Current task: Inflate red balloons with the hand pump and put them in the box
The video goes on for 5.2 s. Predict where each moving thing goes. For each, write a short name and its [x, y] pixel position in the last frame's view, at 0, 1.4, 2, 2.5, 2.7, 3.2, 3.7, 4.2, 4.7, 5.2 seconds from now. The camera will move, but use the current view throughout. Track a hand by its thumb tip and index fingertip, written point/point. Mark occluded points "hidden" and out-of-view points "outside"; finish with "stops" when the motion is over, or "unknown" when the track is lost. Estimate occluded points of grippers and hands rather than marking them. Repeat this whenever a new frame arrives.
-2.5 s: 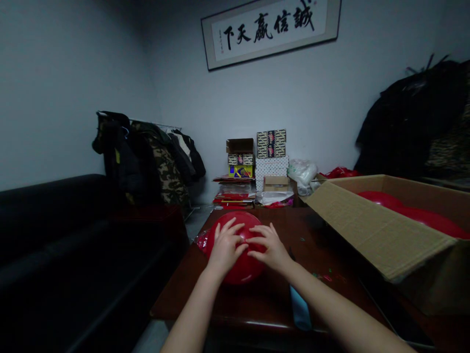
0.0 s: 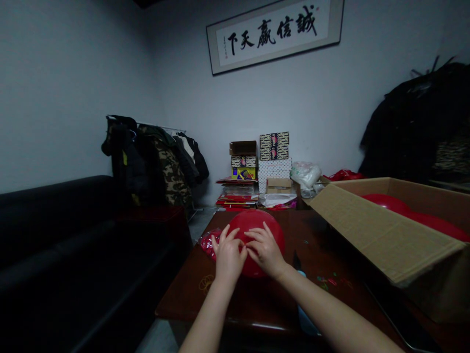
red balloon: [254, 243] [258, 247] [254, 248] [258, 246] [261, 249] [261, 250] [246, 242] [279, 189] [373, 160] [412, 179]
left hand: [243, 247]/[246, 249] [239, 241]/[242, 244] [252, 249]/[252, 248] [246, 246]/[248, 248] [246, 245]/[247, 248] [246, 245]/[247, 247] [253, 248]/[257, 249] [305, 241]/[311, 242] [449, 218]/[456, 228] outside
right hand: [249, 248]/[246, 248] [253, 243]/[250, 242] [254, 250]/[250, 247] [254, 249]/[251, 246] [254, 249]/[252, 247] [256, 250]/[252, 245] [258, 253]/[266, 220] [301, 224]/[303, 196] [432, 200]/outside outside

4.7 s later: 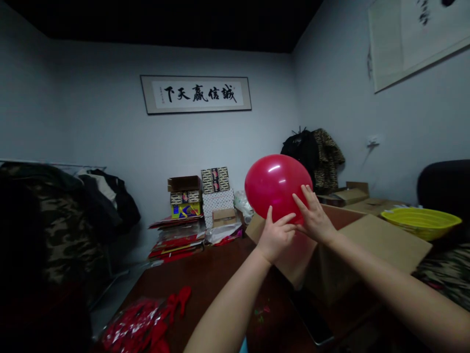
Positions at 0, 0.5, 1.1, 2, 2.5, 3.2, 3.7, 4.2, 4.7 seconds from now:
red balloon: [278, 190] [305, 199] [307, 205] stops
red balloon: outside outside outside outside outside outside outside outside [202, 326]
blue and black hand pump: [243, 345] [243, 345] [243, 345] [243, 345] [243, 345] [243, 345] [243, 345] outside [242, 348]
left hand: [295, 233]/[301, 238] [332, 232]/[334, 236] [331, 235]/[329, 235] [300, 238]/[298, 226] [266, 257]/[266, 242] [193, 346]/[196, 326] outside [178, 352]/[181, 352] [200, 318]/[201, 317]
right hand: [292, 221]/[294, 197] [326, 222]/[322, 201] [338, 227]/[328, 210] [300, 233]/[294, 219] [268, 253]/[263, 238] unknown

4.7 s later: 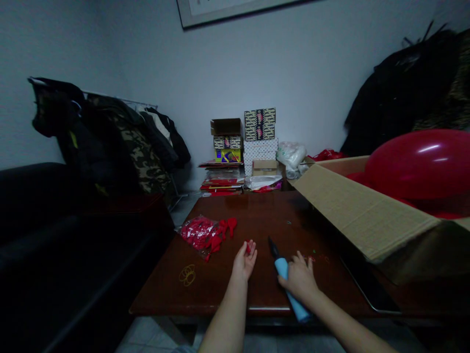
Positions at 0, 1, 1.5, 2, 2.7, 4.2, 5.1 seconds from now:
red balloon: [248, 249] [243, 248] [244, 248] [244, 249] [239, 241] [241, 235] [241, 236]
blue and black hand pump: [288, 279] [269, 291] [270, 293] [267, 291] [273, 298] [287, 299] [284, 304]
left hand: [246, 243]/[247, 243] [242, 247]/[247, 246] [246, 248]/[250, 248] [248, 248]/[254, 250] [246, 238]/[247, 244] [251, 244]/[252, 249] [250, 244]/[252, 248]
right hand: [280, 276]/[287, 268] [275, 303]/[272, 287] [275, 303]/[273, 289] [270, 296]/[270, 283] [273, 309]/[278, 295] [291, 317]/[293, 301] [296, 336]/[289, 300]

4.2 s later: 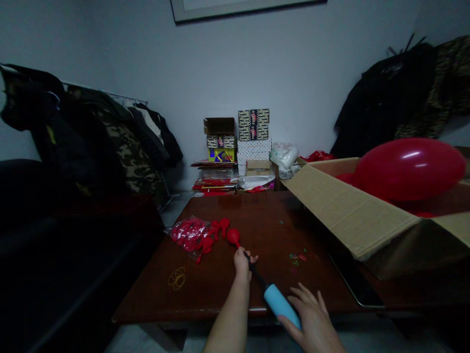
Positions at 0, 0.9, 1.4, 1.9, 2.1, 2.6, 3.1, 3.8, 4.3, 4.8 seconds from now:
blue and black hand pump: [278, 302] [275, 305] [272, 304] [273, 309] [260, 287] [274, 315] [270, 308] [265, 298] [263, 293] [261, 287]
right hand: [282, 317]/[284, 301] [287, 336]/[280, 300] [271, 318]/[277, 303] [271, 318]/[277, 311] [258, 287]/[263, 282] [272, 330]/[278, 319] unknown

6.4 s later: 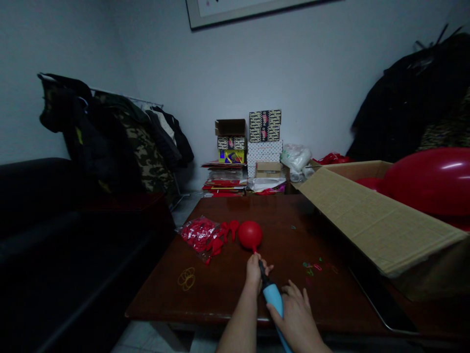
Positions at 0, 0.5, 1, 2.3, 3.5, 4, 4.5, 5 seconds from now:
blue and black hand pump: [273, 300] [275, 303] [277, 306] [277, 306] [284, 323] [272, 299] [275, 304] [279, 310]

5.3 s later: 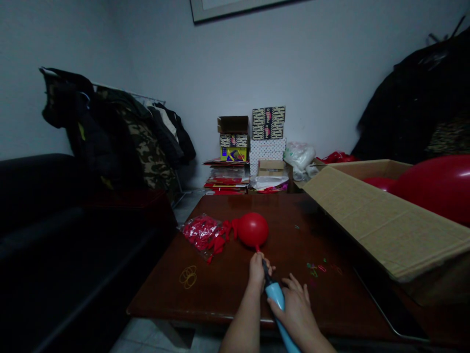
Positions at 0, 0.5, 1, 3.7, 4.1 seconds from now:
blue and black hand pump: [276, 299] [281, 309] [286, 320] hidden [276, 300]

